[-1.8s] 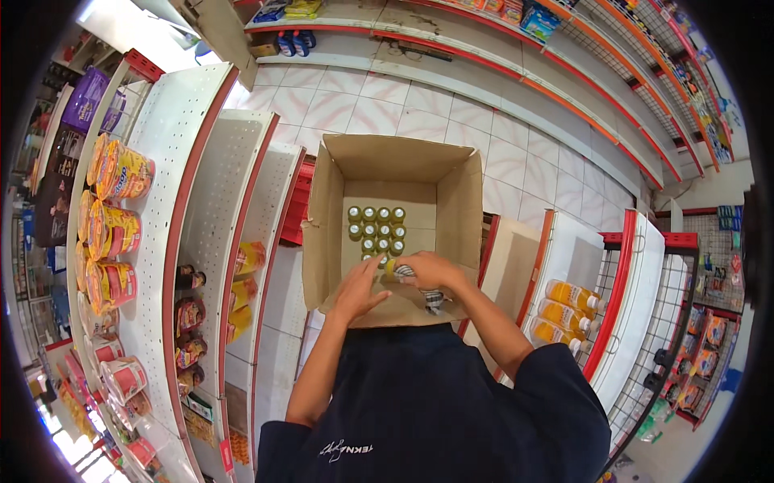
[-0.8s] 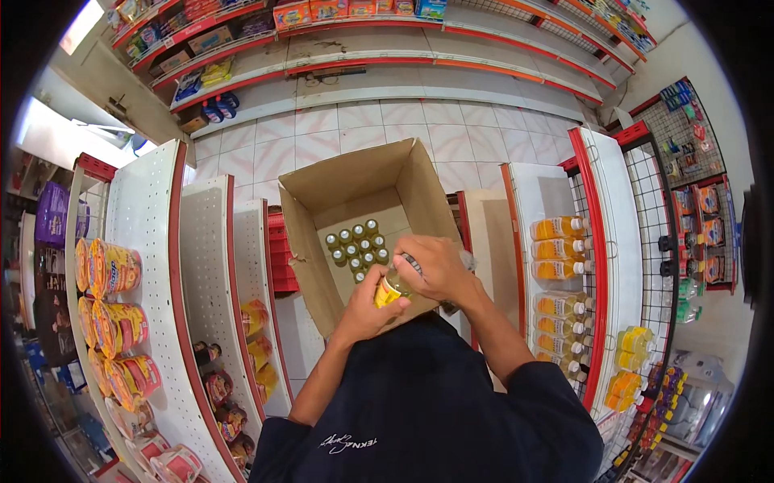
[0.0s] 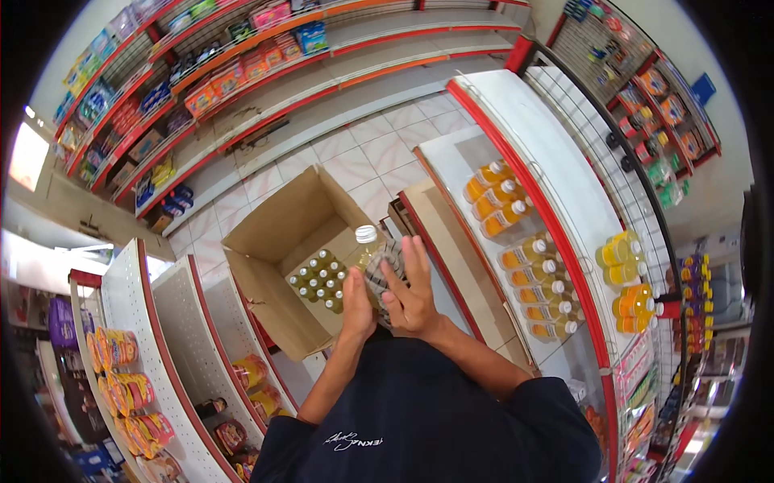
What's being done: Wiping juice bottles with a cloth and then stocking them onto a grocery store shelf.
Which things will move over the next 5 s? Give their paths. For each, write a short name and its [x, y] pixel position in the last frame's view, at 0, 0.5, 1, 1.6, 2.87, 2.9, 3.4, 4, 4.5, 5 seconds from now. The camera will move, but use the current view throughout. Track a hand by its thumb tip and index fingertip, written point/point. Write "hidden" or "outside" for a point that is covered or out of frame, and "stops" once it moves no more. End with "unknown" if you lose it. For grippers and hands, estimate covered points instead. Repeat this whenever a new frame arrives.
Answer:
yellow juice bottle with white cap: [374, 258] [486, 288] [552, 302] [556, 297] [576, 388] [577, 390] [563, 427] [561, 436] [566, 418] [569, 400]
gray checkered cloth: [388, 275] [496, 306] [547, 333] [549, 334] [573, 402] [573, 404] [558, 436] [551, 443] [556, 426] [557, 413]
left hand: [351, 268]/[375, 254] [469, 290]/[476, 273] [536, 300]/[542, 288] [546, 282]/[552, 287] [576, 380]/[577, 381] [577, 383]/[578, 383] [559, 420]/[563, 420] [559, 430]/[560, 432] [560, 415]/[565, 413] [572, 388]/[575, 390]
right hand: [387, 290]/[384, 260] [488, 320]/[499, 295] [537, 340]/[558, 320] [556, 318]/[578, 298] [563, 402]/[584, 401] [561, 404]/[582, 404] [546, 435]/[567, 443] [538, 439]/[556, 449] [548, 428]/[568, 434] [563, 412]/[583, 414]

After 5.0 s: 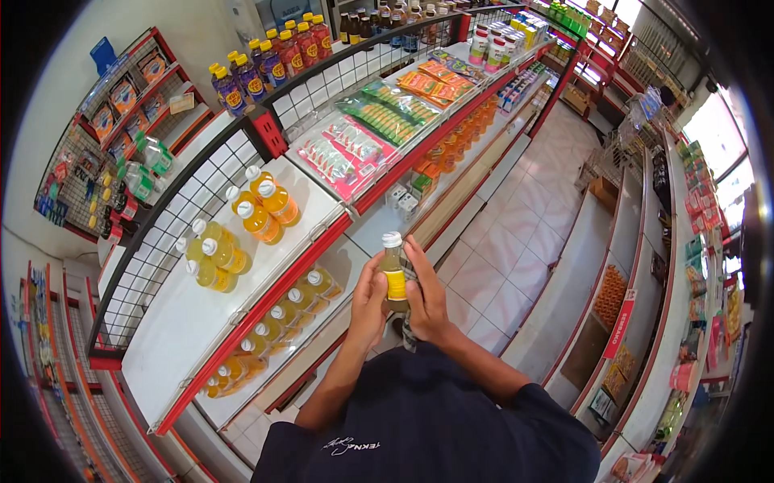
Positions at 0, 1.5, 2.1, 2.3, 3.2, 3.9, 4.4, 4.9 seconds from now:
yellow juice bottle with white cap: [394, 273] [454, 268] [478, 297] [469, 295] [431, 267] [488, 315] [461, 317] [251, 339]
gray checkered cloth: [410, 296] [468, 276] [498, 328] [477, 321] [462, 307] [511, 288] [489, 316] [252, 316]
left hand: [378, 273]/[384, 253] [438, 266]/[453, 258] [482, 319]/[485, 275] [477, 320]/[470, 269] [441, 284]/[426, 250] [475, 317]/[481, 289] [467, 329]/[461, 294] [287, 337]/[242, 308]
right hand: [408, 284]/[408, 249] [462, 295]/[473, 268] [505, 315]/[517, 301] [488, 315]/[496, 299] [476, 291]/[478, 274] [518, 296]/[524, 271] [477, 283]/[479, 283] [249, 343]/[237, 305]

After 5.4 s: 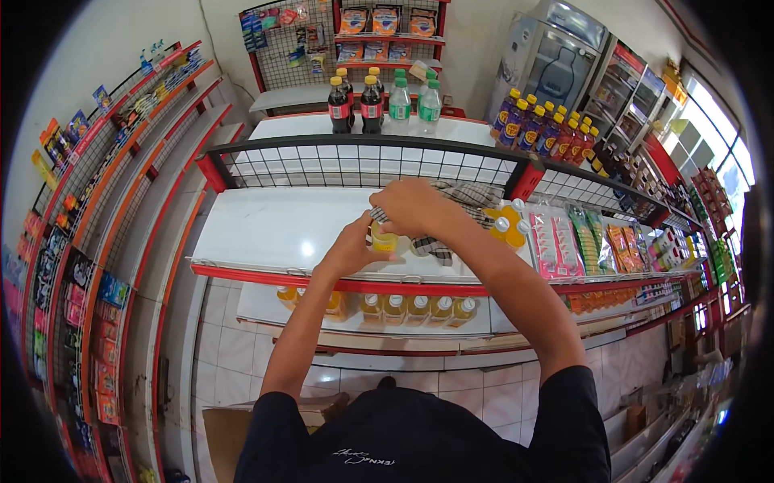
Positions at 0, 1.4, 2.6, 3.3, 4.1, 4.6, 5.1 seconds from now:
yellow juice bottle with white cap: hidden hidden [336, 446] [304, 480] outside stops
gray checkered cloth: [445, 217] [340, 436] outside outside outside outside outside
left hand: [390, 255]/[384, 221] [359, 440]/[343, 434] outside [306, 463]/outside outside outside outside
right hand: [385, 231]/[384, 210] [300, 436]/[298, 436] [332, 449]/[329, 451] outside outside outside outside

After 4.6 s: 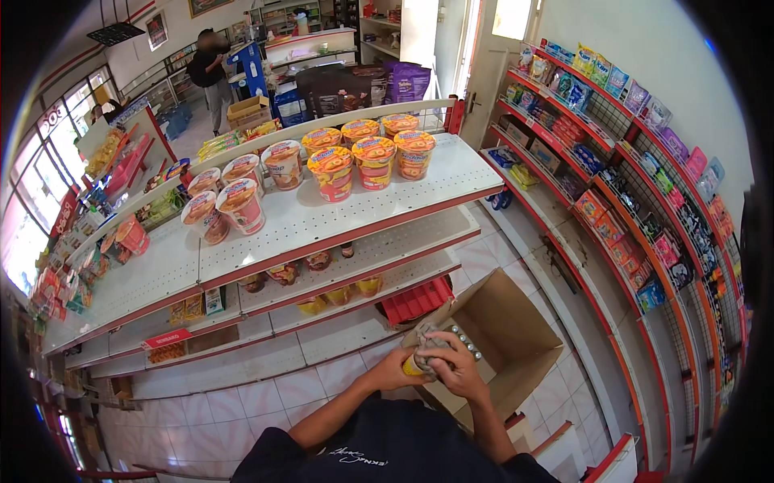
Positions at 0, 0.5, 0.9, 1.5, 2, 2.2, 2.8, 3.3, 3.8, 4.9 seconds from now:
yellow juice bottle with white cap: [417, 362] [415, 364] [407, 352] [420, 339] [418, 339] [415, 328] [413, 331] [408, 339] [412, 334] [428, 338]
gray checkered cloth: [433, 347] [433, 362] [424, 350] [433, 340] [432, 333] [429, 336] [429, 337] [450, 328] [432, 344] [438, 330]
left hand: [428, 380]/[430, 359] [426, 380]/[419, 354] [420, 368]/[408, 336] [420, 348]/[414, 330] [409, 337]/[419, 323] [401, 325]/[409, 312] [410, 330]/[410, 317] [412, 334]/[406, 322] [422, 337]/[413, 324] [418, 334]/[424, 323]
right hand: [427, 365]/[422, 351] [427, 343]/[425, 340] [422, 352]/[430, 331] [438, 341]/[440, 321] [430, 341]/[436, 314] [427, 351]/[438, 331] [422, 348]/[438, 320] [447, 341]/[453, 332] [442, 341]/[440, 329] [440, 339]/[446, 318]

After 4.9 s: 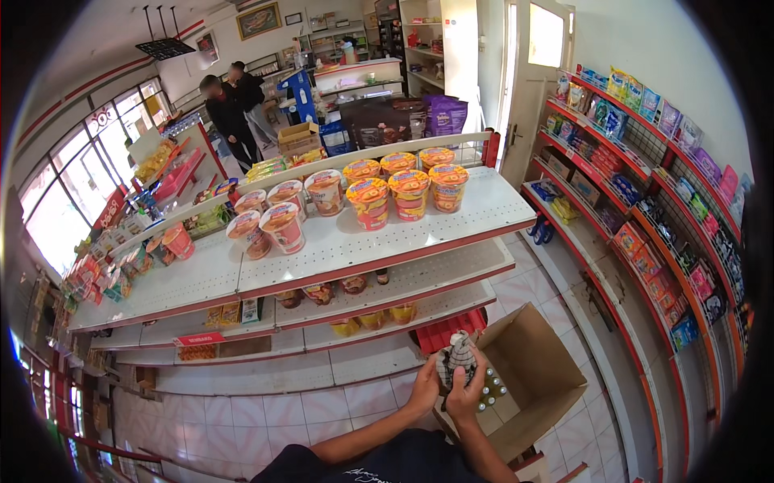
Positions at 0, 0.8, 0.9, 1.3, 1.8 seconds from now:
yellow juice bottle with white cap: [449, 366] [440, 356] [440, 356] [430, 349] [443, 388]
gray checkered cloth: [458, 359] [440, 379] [438, 378] [436, 373] [459, 361]
left hand: [440, 361]/[448, 352] [430, 357]/[434, 343] [424, 355]/[434, 343] [428, 354]/[430, 341] [447, 389]/[448, 380]
right hand: [458, 368]/[467, 348] [437, 389]/[453, 368] [434, 387]/[450, 366] [438, 382]/[452, 359] [458, 365]/[469, 344]

